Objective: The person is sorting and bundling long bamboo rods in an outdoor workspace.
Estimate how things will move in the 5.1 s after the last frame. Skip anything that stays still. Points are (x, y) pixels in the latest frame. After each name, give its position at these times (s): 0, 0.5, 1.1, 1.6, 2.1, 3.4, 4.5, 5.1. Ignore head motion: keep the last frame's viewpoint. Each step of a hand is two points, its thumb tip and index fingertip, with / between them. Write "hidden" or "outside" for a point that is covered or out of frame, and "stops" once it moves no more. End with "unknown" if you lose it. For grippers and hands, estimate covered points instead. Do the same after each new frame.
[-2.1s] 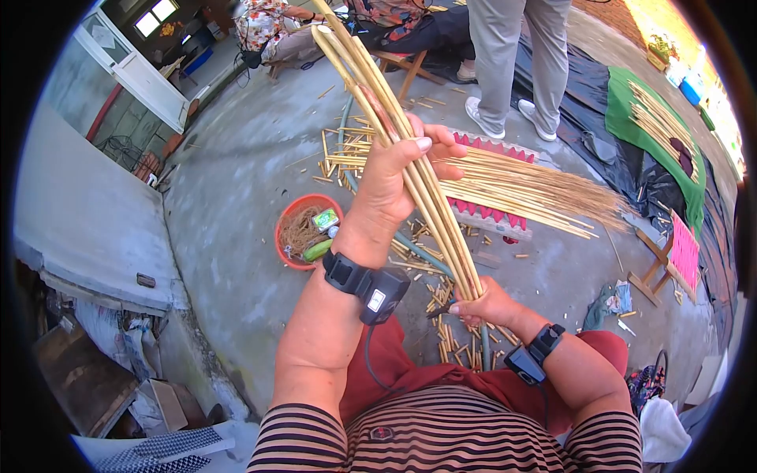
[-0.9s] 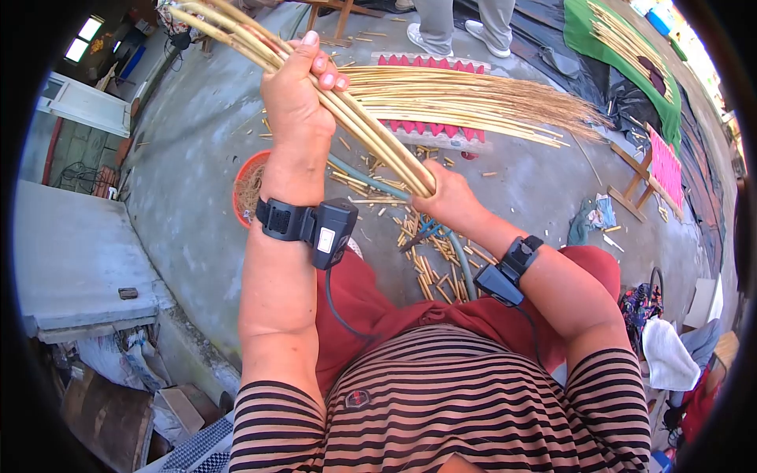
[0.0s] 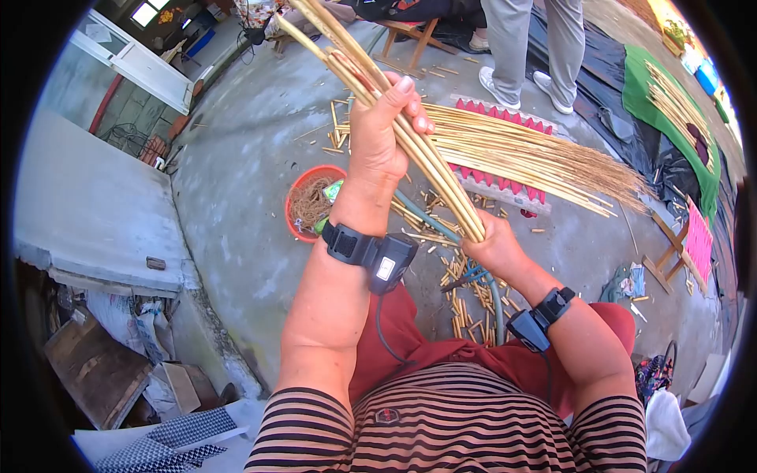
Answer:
bundle of bamboo rods: (412, 140) (414, 162) (440, 162) (467, 173) (488, 215) (622, 176) (629, 223) (634, 246)
left hand: (405, 80)/(399, 82) (378, 96)/(404, 92) (428, 90)/(415, 97) (472, 106)/(456, 108) (473, 123)/(503, 131) (422, 106)/(430, 111) (493, 165)/(501, 162) (490, 168)/(496, 162)
right hand: (461, 238)/(466, 227) (460, 289)/(470, 281) (471, 239)/(480, 230) (472, 219)/(474, 208) (477, 266)/(483, 250) (578, 170)/(591, 179) (655, 190)/(655, 188) (659, 216)/(657, 207)

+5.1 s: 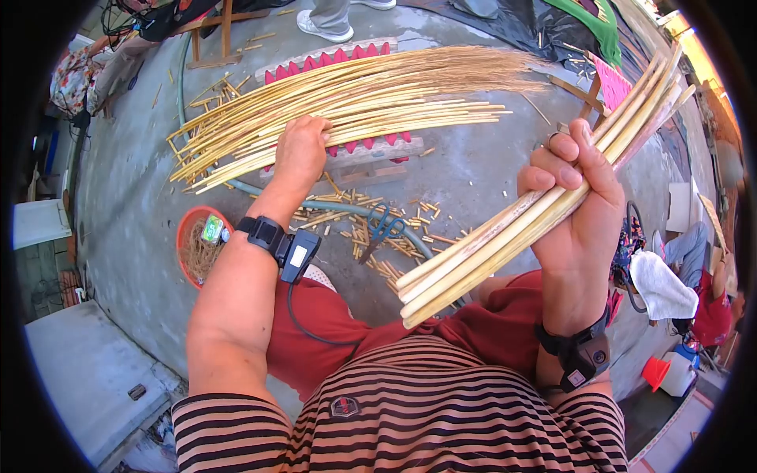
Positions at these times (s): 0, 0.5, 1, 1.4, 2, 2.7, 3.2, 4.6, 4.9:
bundle of bamboo rods: (556, 195) (580, 234) (567, 197) (495, 175) (420, 241) (500, 198) (535, 185) (538, 186) (524, 189)
single bamboo rod: hidden hidden hidden (354, 112) (377, 187) (326, 115) hidden hidden hidden
left hand: (324, 136)/(328, 126) (338, 131)/(336, 131) (332, 132)/(335, 127) (349, 122)/(353, 116) (377, 134)/(386, 129) (304, 130)/(307, 123) (317, 139)/(318, 133) (330, 129)/(330, 128) (331, 128)/(332, 126)
right hand: (588, 136)/(579, 122) (631, 170)/(627, 158) (581, 148)/(579, 144) (461, 173)/(463, 166) (389, 232)/(387, 224) (477, 176)/(475, 170) (548, 138)/(537, 134) (524, 162)/(520, 156) (511, 167)/(507, 160)

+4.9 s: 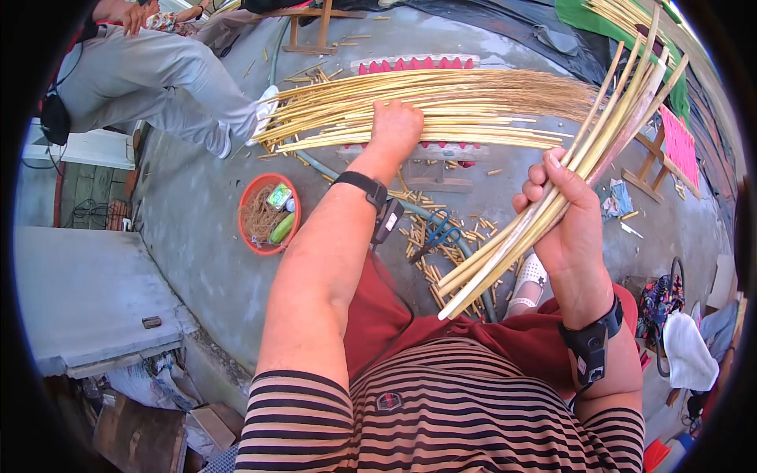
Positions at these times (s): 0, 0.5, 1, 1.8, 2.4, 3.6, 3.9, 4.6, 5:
bundle of bamboo rods: (565, 183) (563, 166) (576, 143) (591, 185) (586, 190) (570, 193) (572, 192) (556, 195) (543, 181)
single bamboo rod: hidden (365, 79) (381, 102) hidden hidden hidden hidden hidden hidden
thin bamboo rod: hidden hidden hidden hidden hidden (411, 126) (429, 130) stops
single bamboo rod: hidden hidden hidden hidden hidden hidden hidden (465, 63) (470, 106)
left hand: (412, 122)/(412, 120) (388, 90)/(398, 80) (379, 110)/(395, 103) (418, 113)/(421, 110) (420, 113)/(425, 108) (419, 113)/(420, 111) (424, 113)/(424, 110) (465, 72)/(471, 65) (473, 88)/(479, 85)
right hand: (555, 160)/(553, 157) (537, 157)/(538, 154) (542, 143)/(543, 136) (585, 149)/(583, 143) (576, 164)/(575, 155) (550, 174)/(549, 167) (551, 178)/(549, 170) (536, 174)/(535, 171) (514, 173)/(515, 171)

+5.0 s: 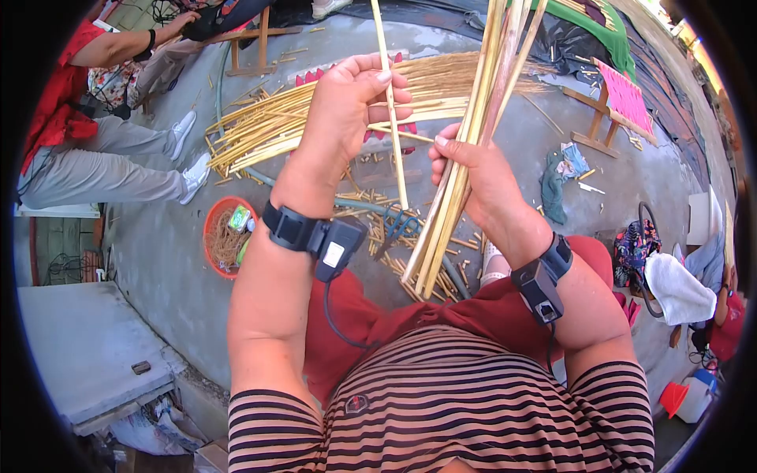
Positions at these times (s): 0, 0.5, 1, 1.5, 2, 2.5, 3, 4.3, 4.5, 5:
bundle of bamboo rods: (471, 142) (419, 167) (411, 157) (456, 140) (481, 118) (476, 113) (457, 113) (487, 127) (490, 119) (445, 111)
thin bamboo rod: (384, 130) (384, 130) (384, 130) (345, 120) hidden hidden hidden hidden hidden hidden
single bamboo rod: (388, 89) (395, 138) (389, 139) hidden hidden hidden hidden hidden hidden hidden
left hand: (388, 72)/(395, 69) (396, 137)/(404, 133) (387, 154)/(392, 153) (339, 128)/(343, 115) (364, 110)/(356, 94) (377, 128)/(374, 108) (369, 96)/(350, 80) (348, 111)/(347, 105) (330, 139)/(330, 134) (316, 135)/(315, 133)
right hand: (440, 140)/(441, 139) (393, 167)/(392, 158) (384, 181)/(387, 175) (438, 111)/(434, 107) (470, 85)/(462, 83) (465, 85)/(459, 84) (443, 94)/(436, 91) (476, 83)/(468, 79) (475, 88)/(469, 84) (419, 102)/(418, 101)

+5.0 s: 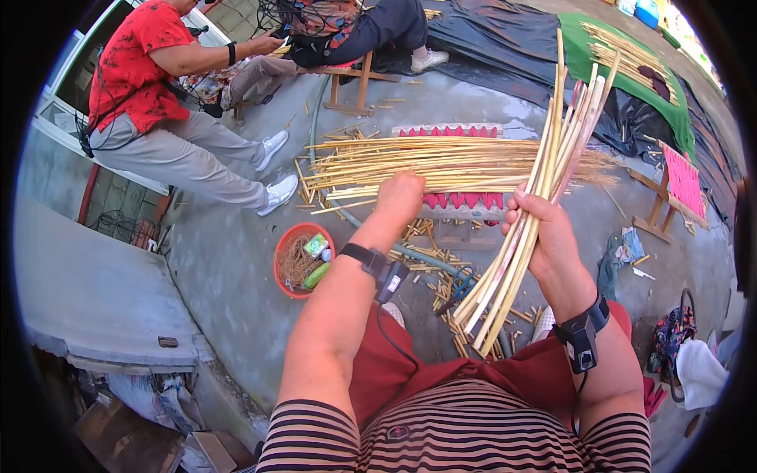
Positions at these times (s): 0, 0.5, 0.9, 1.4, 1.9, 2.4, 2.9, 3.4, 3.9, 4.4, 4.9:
bundle of bamboo rods: (538, 203) (501, 207) (480, 236) (485, 217) (496, 200) (539, 164) (473, 186) (513, 200) (513, 202) (518, 195) (589, 206)
single bamboo rod: hidden (427, 173) (434, 205) (433, 183) (443, 161) (454, 86) (370, 159) hidden hidden hidden hidden
left hand: (417, 193)/(417, 192) (426, 165)/(434, 166) (430, 173)/(438, 175) (433, 177)/(438, 176) (441, 187)/(446, 187) (372, 147)/(380, 137) (367, 159)/(384, 151) (457, 199)/(471, 210) (477, 233)/(479, 241) (479, 236)/(485, 230) (418, 207)/(418, 195)
right hand: (521, 192)/(519, 191) (479, 209)/(481, 202) (461, 224)/(456, 220) (462, 226)/(459, 222) (470, 225)/(469, 221) (513, 185)/(519, 177) (481, 223)/(480, 207) (502, 182)/(497, 163) (506, 181)/(504, 162) (515, 177)/(513, 161) (577, 180)/(579, 176)

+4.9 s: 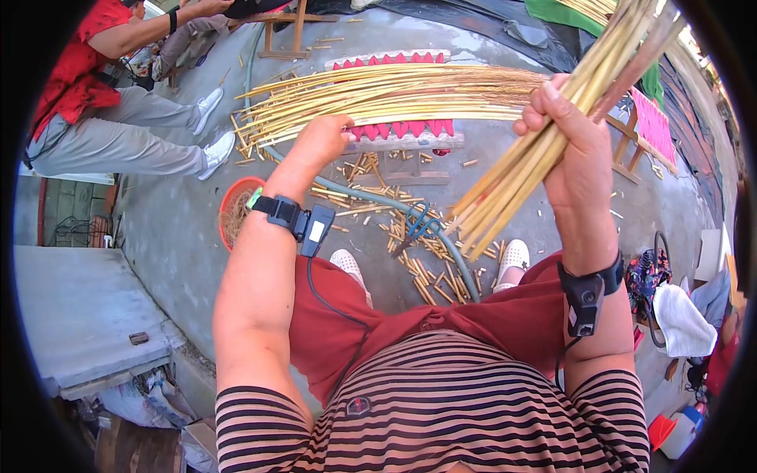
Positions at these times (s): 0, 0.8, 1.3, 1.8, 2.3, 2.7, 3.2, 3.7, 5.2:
bundle of bamboo rods: (565, 121) (643, 141) (639, 141) (599, 155) (579, 150) (484, 159) (443, 156) (434, 167) (431, 198)
pair of bamboo rods: hidden hidden hidden (375, 125) (357, 106) (308, 124) (394, 136) (401, 146) hidden
left hand: (355, 139)/(354, 127) (385, 123)/(386, 120) (383, 125)/(383, 122) (380, 128)/(382, 125) (366, 98)/(368, 92) (285, 82)/(294, 81) (387, 90)/(396, 92) (395, 98)/(400, 98) (403, 84)/(445, 85)
right hand: (549, 87)/(549, 85) (636, 112)/(635, 105) (631, 114)/(629, 105) (605, 119)/(604, 104) (565, 120)/(567, 107) (459, 175)/(462, 162) (418, 153)/(416, 155) (409, 158)/(405, 149) (419, 199)/(400, 197)

